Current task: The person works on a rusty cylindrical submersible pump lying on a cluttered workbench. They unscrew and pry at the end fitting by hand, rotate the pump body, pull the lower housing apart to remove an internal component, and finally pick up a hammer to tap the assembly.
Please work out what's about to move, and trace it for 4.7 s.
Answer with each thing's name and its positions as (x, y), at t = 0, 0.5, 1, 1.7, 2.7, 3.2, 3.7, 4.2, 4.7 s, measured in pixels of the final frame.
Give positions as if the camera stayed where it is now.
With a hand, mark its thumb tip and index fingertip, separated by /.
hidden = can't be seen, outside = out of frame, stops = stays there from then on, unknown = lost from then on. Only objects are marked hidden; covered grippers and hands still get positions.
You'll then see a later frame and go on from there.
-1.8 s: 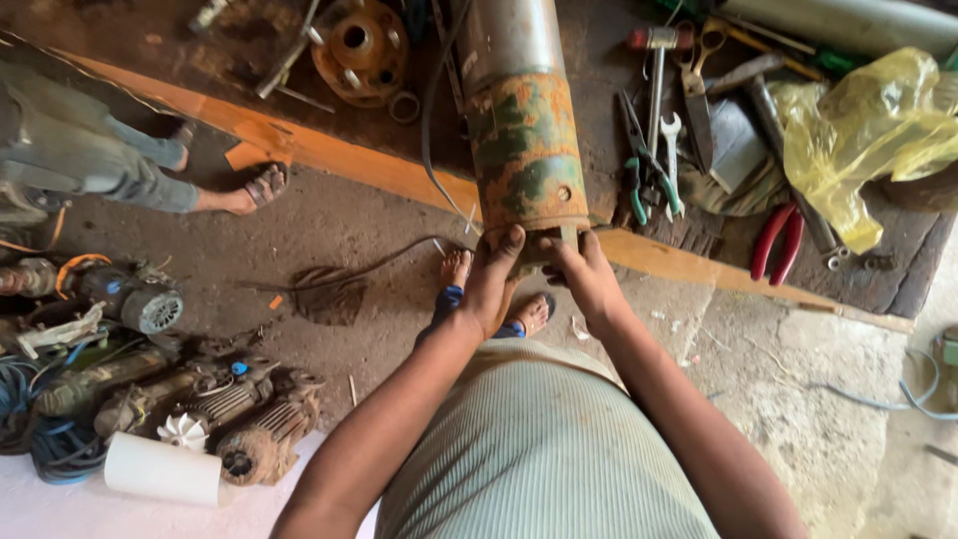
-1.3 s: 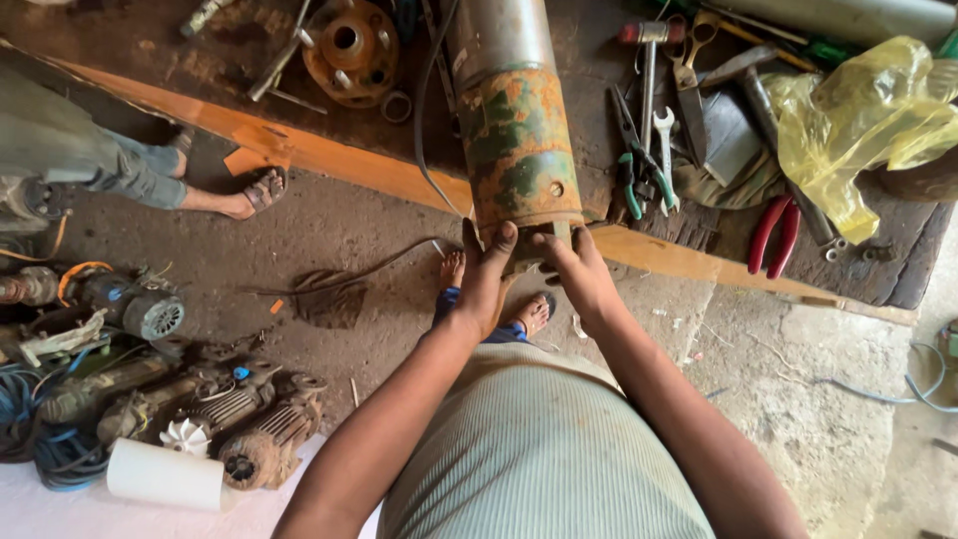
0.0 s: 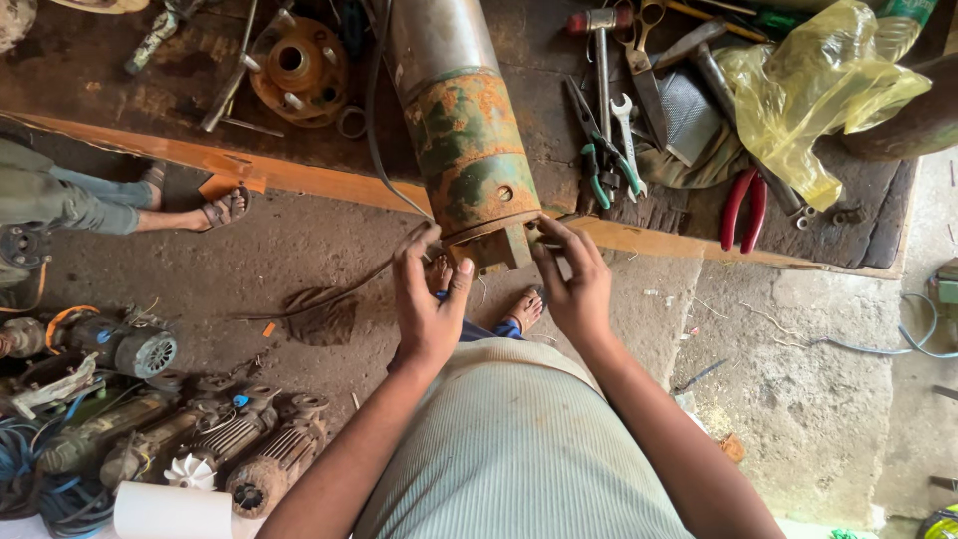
left hand: (467, 265)/(431, 232) (471, 260)/(444, 228) (474, 259)/(445, 227) (463, 262)/(438, 231) (479, 290)/(467, 246) (474, 283)/(471, 247) (478, 289)/(468, 246) stops
right hand: (539, 251)/(548, 221) (543, 228)/(543, 220) (534, 234)/(543, 228) (812, 225)/(821, 219) (498, 262)/(496, 241) (496, 266)/(501, 243) (491, 261)/(497, 248) (494, 261)/(499, 243) (495, 267)/(493, 241)

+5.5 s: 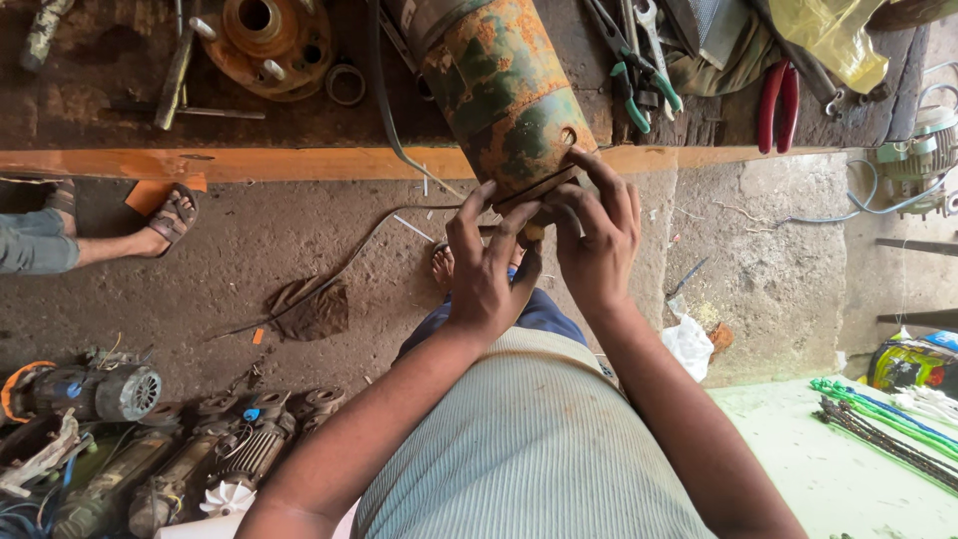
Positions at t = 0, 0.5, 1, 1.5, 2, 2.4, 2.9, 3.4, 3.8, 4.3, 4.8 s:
rusty flanged pump end fitting: (539, 204) (539, 202) (542, 202) (538, 201) (545, 198) (561, 198) (564, 195) (565, 201) (564, 202) (558, 199) (582, 193)
green-handled long-nose pliers: (629, 63) (629, 63) (629, 63) (629, 63) (629, 63) (629, 63) (621, 58) (650, 199) (634, 190) (640, 205) (669, 269)
left hand: (534, 255)/(531, 202) (535, 252)/(533, 202) (535, 255)/(536, 204) (533, 255)/(525, 206) (533, 250)/(526, 205) (535, 243)/(536, 192) (555, 246)/(539, 197) (542, 209)/(533, 198) (532, 208)/(533, 199) (530, 213)/(535, 198) (568, 233)/(577, 220)
right hand: (557, 204)/(557, 192) (552, 209)/(559, 193) (554, 207)/(562, 191) (550, 211)/(554, 202) (551, 220)/(558, 199) (621, 107)/(650, 79) (628, 89)/(639, 40) (677, 220)/(659, 186) (664, 204)/(670, 194) (653, 225)/(664, 215) (701, 282)/(676, 252)

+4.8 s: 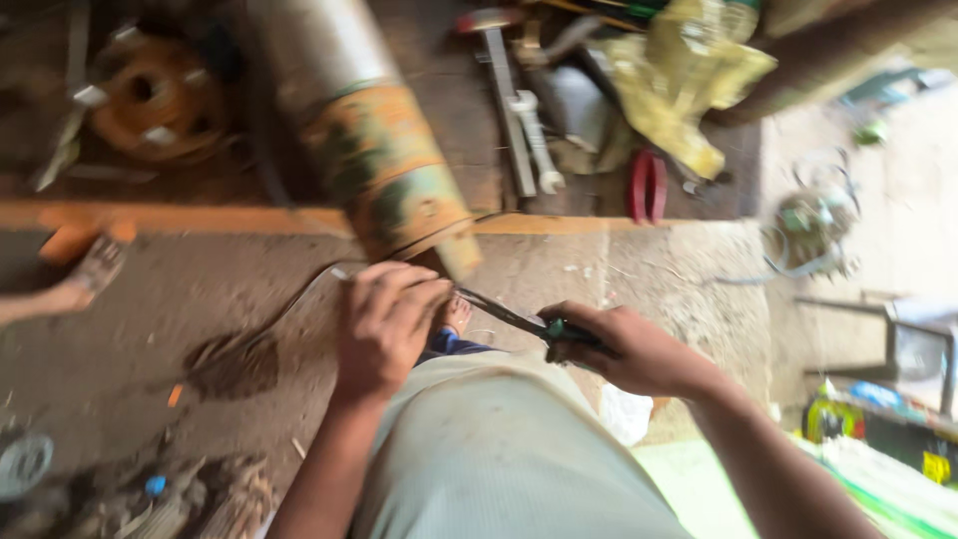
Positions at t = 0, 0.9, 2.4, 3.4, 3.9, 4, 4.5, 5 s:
rusty cylindrical submersible pump: (353, 117) (353, 117) (367, 119) (376, 115) (419, 91) (435, 90) (460, 82) (460, 79)
rusty flanged pump end fitting: (440, 259) (460, 268) (443, 259) (451, 258) (489, 236) (495, 232) (529, 220) (527, 219)
green-handled long-nose pliers: (542, 329) (549, 127) stops
left hand: (437, 295)/(440, 283) (532, 298)/(534, 277) (427, 272)/(423, 249) (435, 269)/(427, 247) (486, 235)/(452, 224) (460, 228)/(463, 226) (539, 276)/(450, 181) (521, 256)/(456, 156)
right hand: (563, 343)/(544, 314) (555, 303)/(555, 285) (457, 243)/(453, 228) (480, 237)/(463, 247) (537, 210)/(483, 237) (546, 210)/(507, 227) (590, 216)/(551, 199) (568, 225)/(547, 197)

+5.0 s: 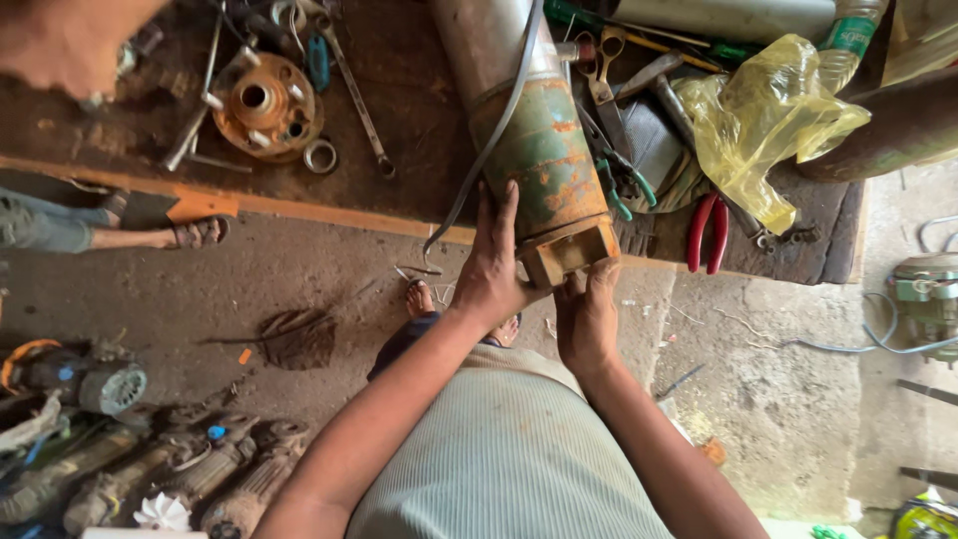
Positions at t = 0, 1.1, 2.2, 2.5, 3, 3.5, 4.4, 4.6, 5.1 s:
rusty cylindrical submersible pump: (522, 111) (508, 114) (500, 115) stops
rusty flanged pump end fitting: (569, 252) (531, 273) (529, 259) (530, 253) (527, 252) (524, 255) stops
left hand: (560, 287)/(506, 183) (500, 289)/(496, 186) (495, 276)/(517, 246) (507, 273)/(514, 246) (510, 283)/(509, 249) (512, 279)/(511, 248) (512, 281)/(512, 259) (513, 277)/(506, 264) (435, 291)/(429, 281)
right hand: (612, 263)/(598, 231) (562, 276)/(548, 255) (536, 270)/(539, 249) (532, 264)/(536, 249) (538, 258)/(537, 245) (536, 264)/(528, 246) (539, 268)/(525, 247) (542, 268)/(526, 253) (705, 253)/(707, 244)

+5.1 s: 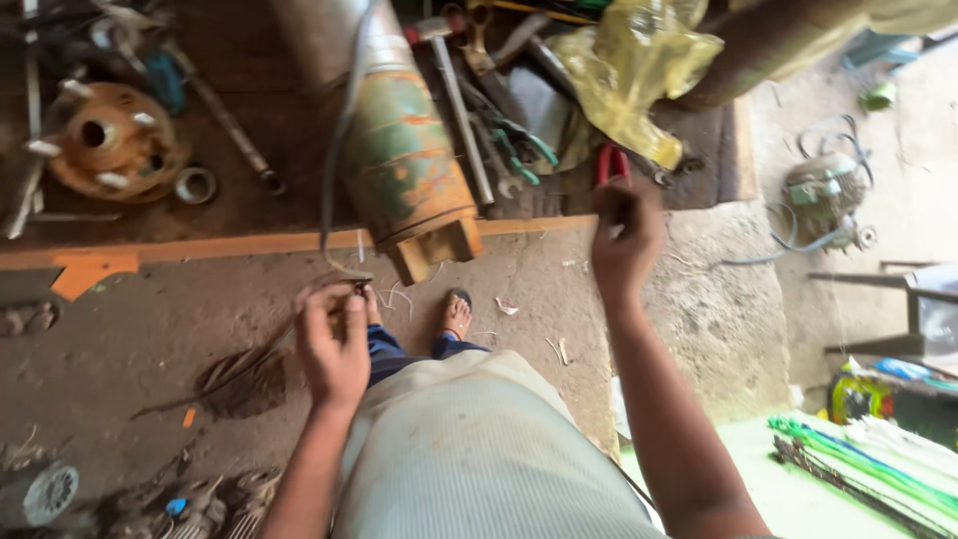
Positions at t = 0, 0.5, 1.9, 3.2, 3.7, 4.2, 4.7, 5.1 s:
rusty flanged pump end fitting: (434, 246) (434, 246) (460, 238) (523, 313) (625, 284) (736, 204) (714, 164) (714, 141)
left hand: (358, 299)/(349, 291) (368, 279)/(364, 270) (414, 251)/(418, 232) (518, 368)/(485, 262) (537, 345)/(535, 247) (293, 345)/(269, 302) (290, 357)/(263, 319) (320, 321)/(299, 285)
right hand: (609, 200)/(609, 191) (682, 176)/(682, 167) (512, 221)/(495, 204) (577, 304)/(533, 293) (652, 303)/(650, 272) (756, 227)/(770, 217) (759, 184)/(760, 190) (743, 160)/(745, 187)

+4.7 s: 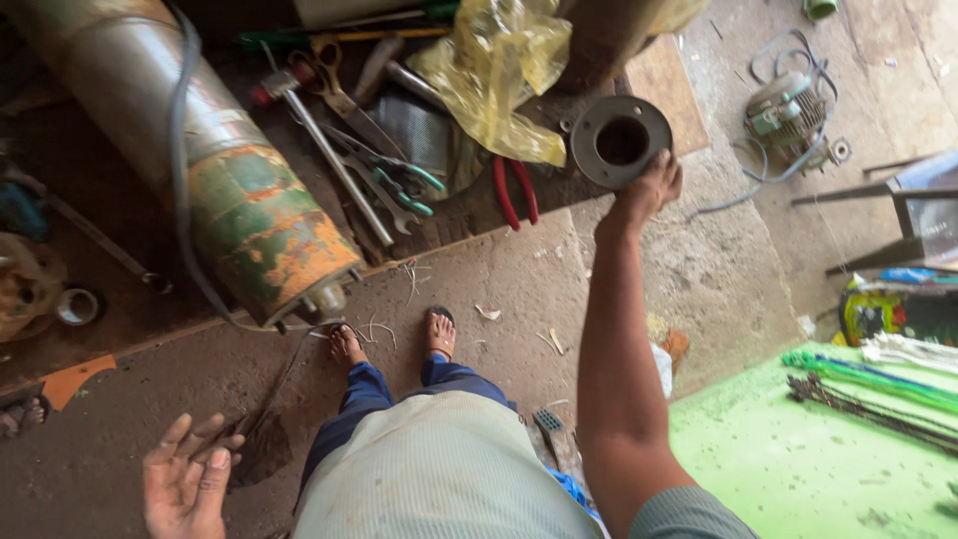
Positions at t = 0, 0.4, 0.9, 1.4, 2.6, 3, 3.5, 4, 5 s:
rusty flanged pump end fitting: (620, 142) (614, 118) (606, 129) stops
dark round cover plate with hub: (320, 296) (320, 296) (320, 296) (320, 296) (314, 302) (324, 297) (331, 303) (338, 321) (361, 357)
left hand: (221, 451)/(185, 419) (237, 411)/(209, 379) (297, 319)/(311, 324) (303, 322)/(316, 321) (309, 337)/(283, 308) (297, 307)/(297, 294) (299, 332)/(290, 318) (286, 343)/(293, 333) (320, 369)/(308, 357)
right hand: (670, 152)/(680, 153) (648, 131)/(665, 154) (573, 200)/(572, 196) (377, 291)/(360, 295) (340, 300)/(329, 286) (343, 282)/(337, 275) (365, 284)/(351, 270) (382, 323)/(375, 317) (408, 342)/(403, 333)

